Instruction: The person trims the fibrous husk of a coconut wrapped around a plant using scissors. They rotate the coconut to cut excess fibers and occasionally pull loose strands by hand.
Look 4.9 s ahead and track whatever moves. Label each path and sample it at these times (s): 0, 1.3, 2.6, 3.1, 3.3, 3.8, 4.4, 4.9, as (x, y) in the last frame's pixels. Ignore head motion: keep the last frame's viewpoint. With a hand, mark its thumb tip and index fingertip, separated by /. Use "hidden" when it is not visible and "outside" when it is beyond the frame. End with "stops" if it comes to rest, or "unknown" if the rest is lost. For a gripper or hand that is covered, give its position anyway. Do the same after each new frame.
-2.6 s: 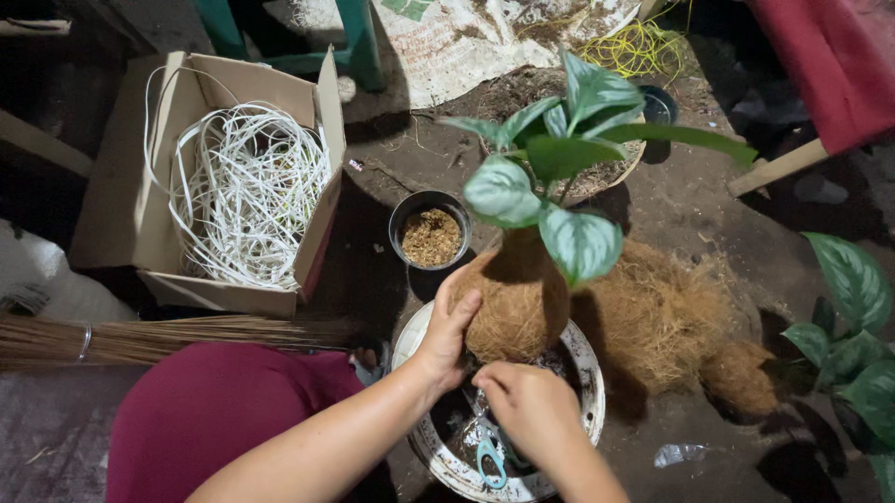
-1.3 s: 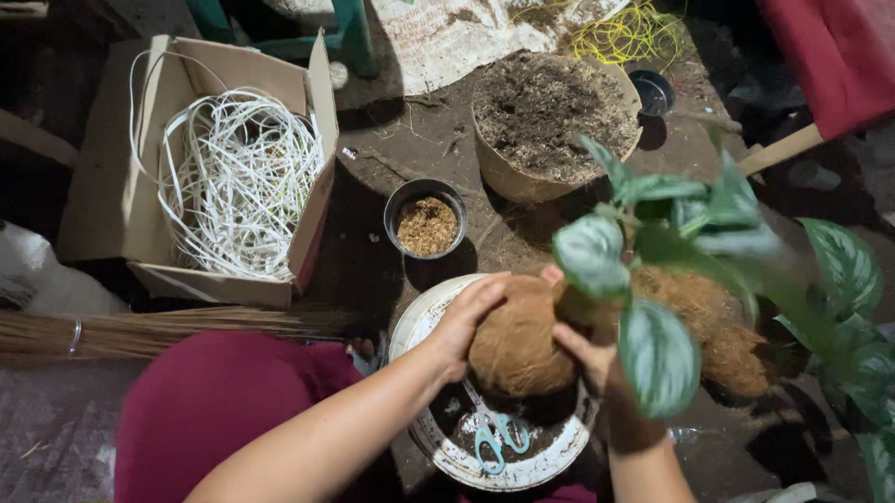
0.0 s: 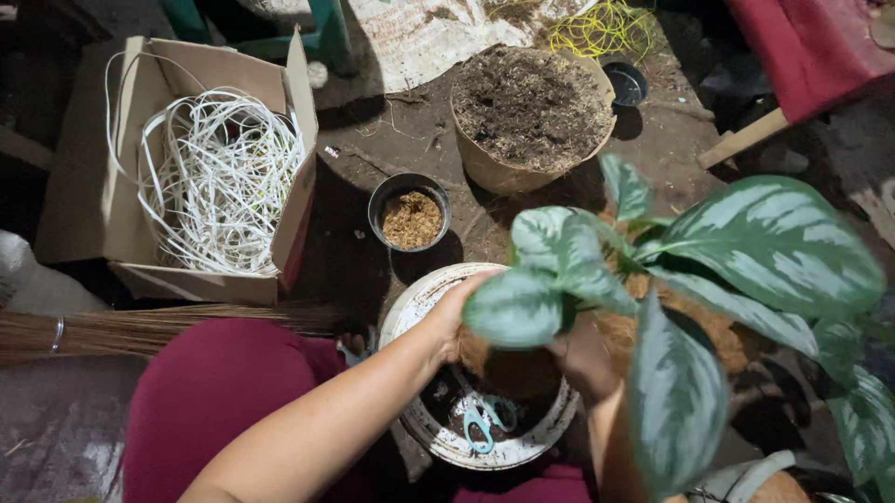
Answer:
leafy plant in a coconut fiber ball: (515, 349) (512, 342) (518, 356) (515, 318) (513, 317) (514, 324) (502, 331) (506, 339)
left hand: (491, 270)/(515, 282) (491, 280)/(521, 299) (503, 299)/(537, 292) (495, 301)/(493, 267) (501, 303)/(495, 269) (495, 291)/(496, 280) (507, 312)/(481, 278) (496, 304)/(487, 282)
right hand: (542, 323)/(559, 302) (532, 324)/(530, 314) (529, 315)/(521, 298) (536, 311)/(558, 285) (542, 303)/(565, 275) (518, 323)/(537, 283) (511, 322)/(516, 328) (520, 306)/(514, 303)

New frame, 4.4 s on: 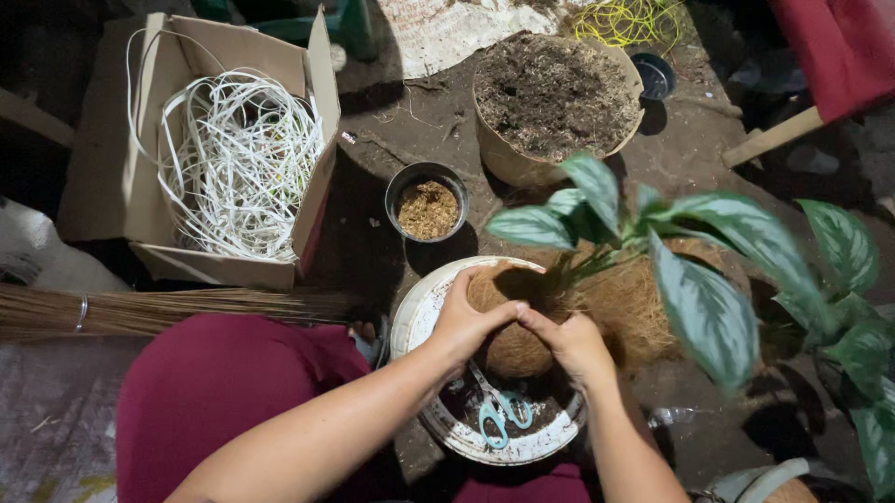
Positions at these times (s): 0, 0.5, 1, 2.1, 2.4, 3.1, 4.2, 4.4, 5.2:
leafy plant in a coconut fiber ball: (515, 324) (518, 332) (526, 339) (529, 325) (521, 330) (536, 312) (535, 299) (524, 295) (543, 308)
left hand: (521, 305)/(495, 270) (510, 297)/(500, 273) (505, 285)/(485, 285) (480, 271)/(497, 274) (466, 277)/(488, 277) (491, 274)/(504, 260) (506, 280)/(513, 265) (496, 275)/(503, 260) (469, 254)/(528, 270)
right hand: (524, 315)/(528, 321) (534, 299)/(527, 295) (543, 309)/(537, 288) (563, 288)/(557, 273) (541, 298)/(553, 281) (574, 290)/(595, 275) (514, 315)/(524, 272) (510, 321)/(517, 282) (619, 295)/(600, 262)

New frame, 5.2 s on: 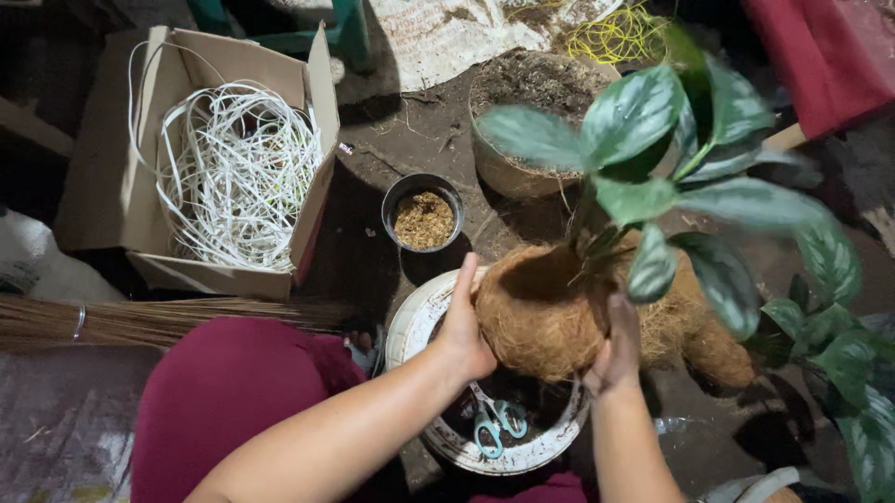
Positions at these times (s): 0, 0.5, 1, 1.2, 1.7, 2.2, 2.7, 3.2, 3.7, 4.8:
leafy plant in a coconut fiber ball: (543, 310) (537, 298) (518, 279) (518, 276) (518, 276) (522, 299) (525, 327) (526, 331) (524, 330) (530, 320)
scissors with light blue handles: (491, 412) (491, 412) (491, 412) (493, 413) (495, 403) (631, 344) (634, 320) (622, 326) (617, 328) (626, 331)
left hand: (471, 257)/(528, 273) (482, 266)/(498, 261) (463, 252)/(507, 257) (464, 251)/(500, 251) (464, 246)/(497, 245) (480, 266)/(493, 263) (487, 276)/(511, 304) (490, 277)/(507, 307) (491, 277)/(509, 305) (496, 281)/(493, 288)
right hand: (617, 297)/(598, 266) (527, 304)/(565, 271) (590, 346)/(609, 338) (496, 429)/(517, 405) (507, 432)/(514, 397) (618, 385)/(639, 335) (615, 359)/(639, 309) (607, 355)/(627, 310) (601, 353)/(622, 312) (594, 331)/(631, 310)

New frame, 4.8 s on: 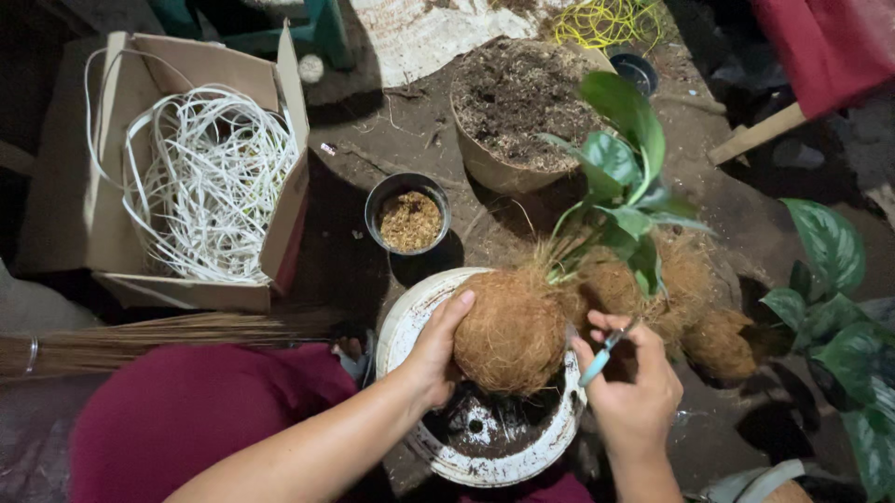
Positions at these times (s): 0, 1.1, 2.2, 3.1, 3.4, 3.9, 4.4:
scissors with light blue handles: (597, 351) (592, 357) (590, 327) (585, 335) (579, 341) (584, 347) (570, 357)
right hand: (573, 342)/(611, 318) (574, 379)/(612, 321) (584, 348)/(595, 299) (580, 353)/(589, 305) (573, 362)/(585, 316) (581, 363)/(587, 326) (554, 373)/(582, 332)

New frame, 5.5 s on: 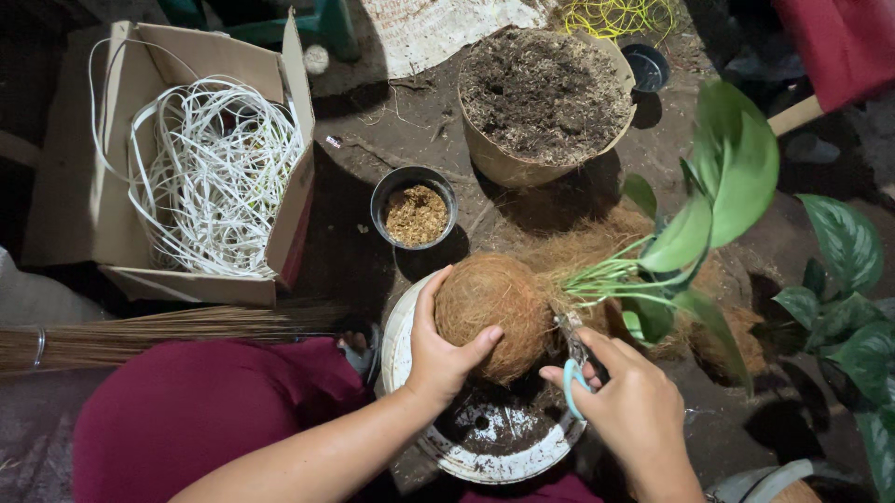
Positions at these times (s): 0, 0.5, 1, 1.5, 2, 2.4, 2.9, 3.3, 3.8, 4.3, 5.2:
leafy plant in a coconut fiber ball: (494, 316) (491, 316) (488, 301) (534, 314) (520, 322) (512, 323) (513, 332) (511, 332) (509, 331) (508, 328) (506, 325)
scissors with light blue handles: (573, 355) (571, 359) (559, 358) (595, 358) (597, 342) (604, 360) (594, 358) (593, 355) (578, 351) (585, 359) (587, 367)
left hand: (499, 333)/(452, 271) (500, 342)/(447, 275) (485, 313)/(437, 266) (470, 308)/(453, 274) (465, 296)/(504, 296) (473, 315)/(486, 280) (498, 349)/(482, 281) (503, 359)/(477, 279) (497, 360)/(473, 279) (503, 369)/(468, 277) (510, 380)/(461, 280)
right hand: (545, 372)/(583, 335) (542, 373)/(576, 338) (530, 353)/(546, 328) (579, 359)/(567, 319) (571, 341)/(578, 314) (584, 387)/(625, 354) (567, 383)/(617, 350) (568, 379)/(611, 346) (562, 384)/(605, 344) (557, 378)/(605, 354) (555, 385)/(602, 368)

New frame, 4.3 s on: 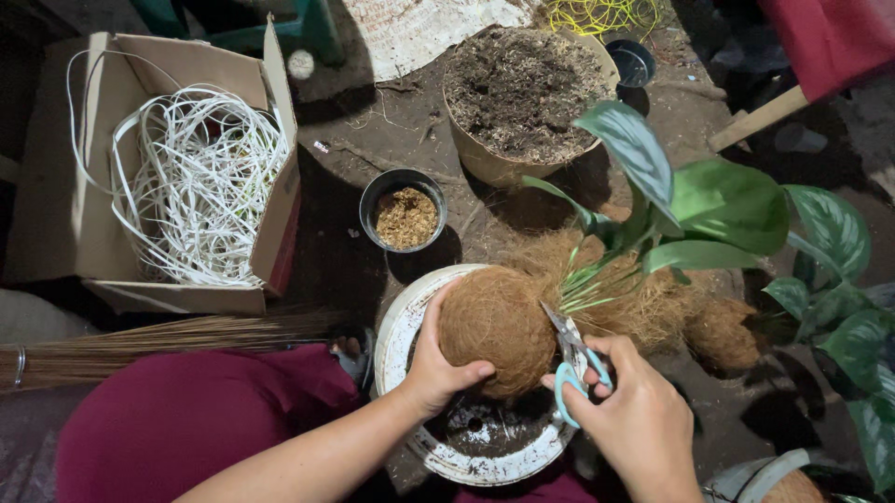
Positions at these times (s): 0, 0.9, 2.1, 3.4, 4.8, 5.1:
scissors with light blue handles: (573, 358) (576, 365) (595, 367) (588, 371) stops
left hand: (491, 371)/(456, 280) (500, 382)/(449, 283) (480, 319)/(453, 300) (493, 343)/(465, 303) (499, 373)/(449, 282) (487, 356)/(440, 272)
right hand: (546, 378)/(593, 352) (545, 385)/(591, 366) (576, 381)/(609, 359) (574, 381)/(614, 340) (564, 369)/(605, 350) (579, 383)/(610, 357)

